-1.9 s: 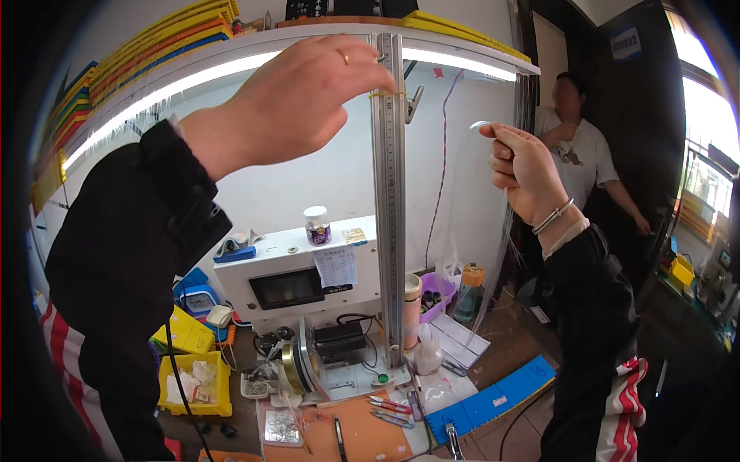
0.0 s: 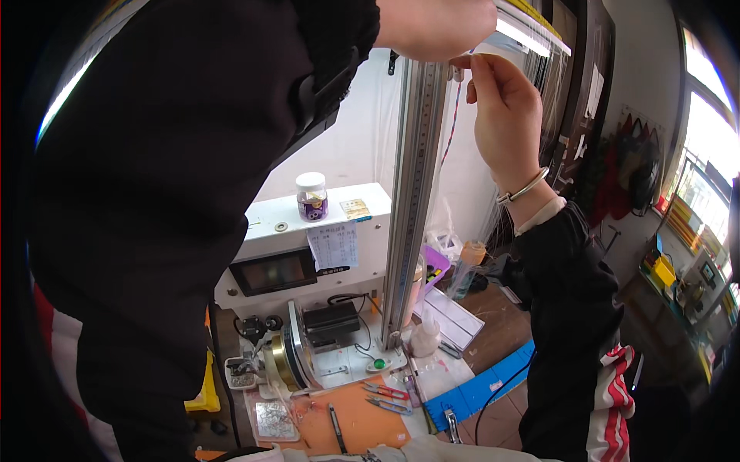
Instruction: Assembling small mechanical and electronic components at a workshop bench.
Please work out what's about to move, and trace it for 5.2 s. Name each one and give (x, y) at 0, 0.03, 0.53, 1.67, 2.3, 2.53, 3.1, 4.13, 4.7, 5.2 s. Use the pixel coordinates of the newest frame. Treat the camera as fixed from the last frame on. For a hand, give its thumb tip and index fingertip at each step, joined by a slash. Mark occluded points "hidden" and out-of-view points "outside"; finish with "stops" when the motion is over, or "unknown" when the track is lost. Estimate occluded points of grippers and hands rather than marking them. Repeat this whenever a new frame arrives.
bundle of clear nylon lines: (476, 58) (476, 56) (477, 62) (468, 67) (473, 68) (474, 72) (476, 92) (516, 221) (527, 164) (524, 171)
left hand: (464, 30)/(459, 29) (463, 30)/(457, 28) (475, 31)/(476, 26) (394, 31)/(430, 75) (419, 62)/(419, 88) (432, 64)/(427, 77) (415, 64)/(419, 90) (420, 99)/(427, 107) (374, 79)/(371, 83) (353, 103)/(350, 94)
right hand: (476, 60)/(457, 64) (476, 58)/(456, 61) (476, 70)/(458, 68) (482, 76)/(460, 67) (490, 76)/(461, 74) (488, 81)/(459, 81) (494, 117)/(463, 116) (544, 157)/(512, 154) (535, 171)/(507, 189) (534, 178)/(505, 196)

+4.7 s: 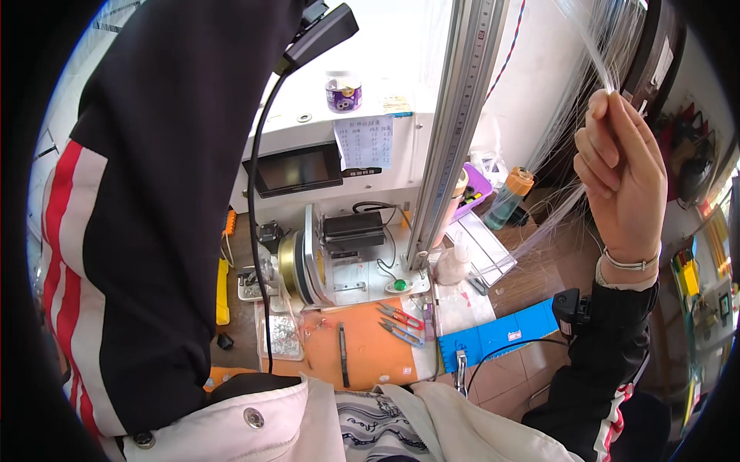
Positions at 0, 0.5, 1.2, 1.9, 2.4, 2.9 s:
bundle of clear nylon lines: (606, 85) (601, 93) (533, 132) hidden hidden hidden
left hand: outside (402, 5)/outside (391, 58)/(403, 4) unknown
right hand: (613, 97)/(581, 106) (611, 105)/(577, 114) (543, 119)/(533, 97) (519, 188)/(533, 148) (526, 316)/(542, 282) (383, 382)/(388, 353)

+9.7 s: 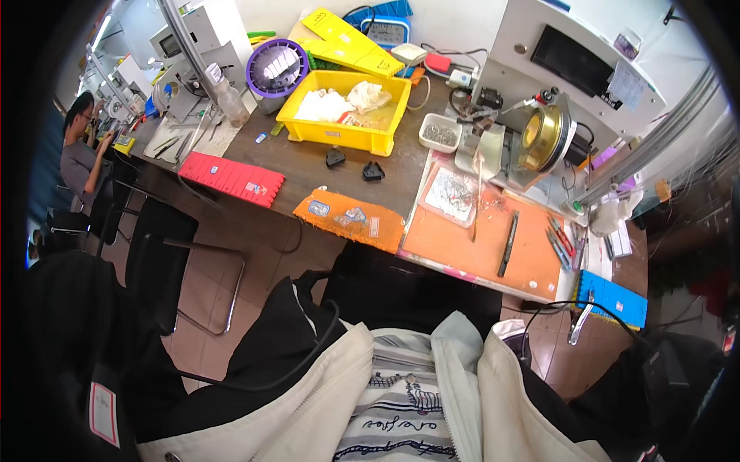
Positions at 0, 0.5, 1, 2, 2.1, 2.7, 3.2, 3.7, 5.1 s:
single clear nylon line: hidden hidden hidden (618, 406) (604, 390) (621, 334) stops
left hand: (82, 163)/(136, 47) (204, 47)/outside (330, 98)/(349, 40) (549, 278)/(548, 280) (555, 288)/(556, 288) (574, 316)/(598, 300) (568, 326)/(589, 306) (569, 321)/(583, 310) (565, 317)/(590, 301)

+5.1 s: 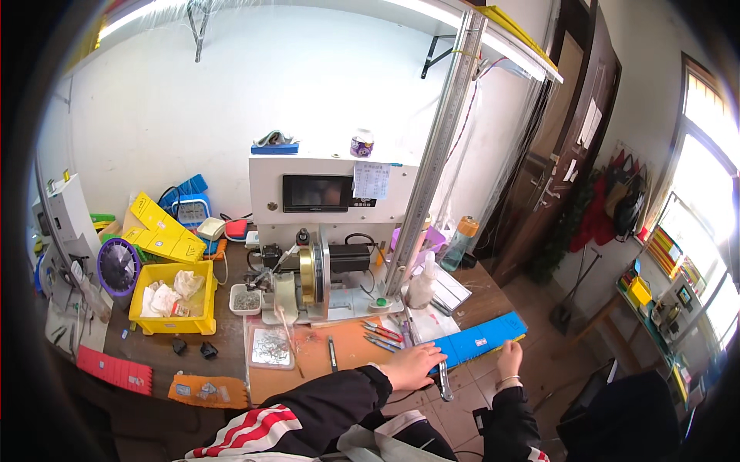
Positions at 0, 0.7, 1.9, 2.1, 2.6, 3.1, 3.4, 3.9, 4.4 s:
single clear nylon line: (508, 342) (521, 310) (483, 40) (484, 41) (419, 239) (406, 275) (403, 274) (406, 274) (318, 277)
left hand: (429, 380)/(442, 354) (487, 387)/(493, 321) (290, 331)/(304, 341) (296, 337)/(308, 346) (341, 406)/(350, 404) (309, 388)/(320, 378) (313, 390)/(324, 381) (311, 384)/(318, 377) (282, 288)/(284, 283)
right hand: (503, 340)/(503, 344) (533, 359)/(537, 343) (485, 32)/(477, 40) (488, 36)/(485, 41) (415, 247)/(400, 235) (410, 277)/(408, 277) (405, 275)/(403, 277) (406, 274)/(401, 281) (334, 276)/(329, 279)

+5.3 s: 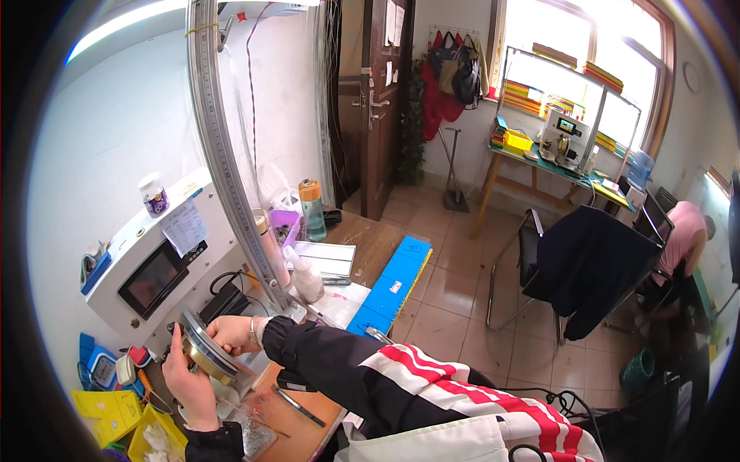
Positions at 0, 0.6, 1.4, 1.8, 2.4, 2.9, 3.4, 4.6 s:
single clear nylon line: (197, 331) (209, 383) (221, 395) (231, 398) (291, 401) hidden hidden hidden
left hand: (197, 356)/(175, 326) (151, 400)/(144, 382) (161, 406)/(163, 386) (167, 410)/(168, 390) (168, 432)/(159, 417) (230, 443)/(222, 437) (234, 446)/(225, 439) (228, 439)/(224, 437)
right hand: (206, 352)/(206, 353) (263, 387)/(257, 376) (282, 408)/(277, 400) (302, 405)/(300, 402) (296, 403)/(294, 400) outside outside outside

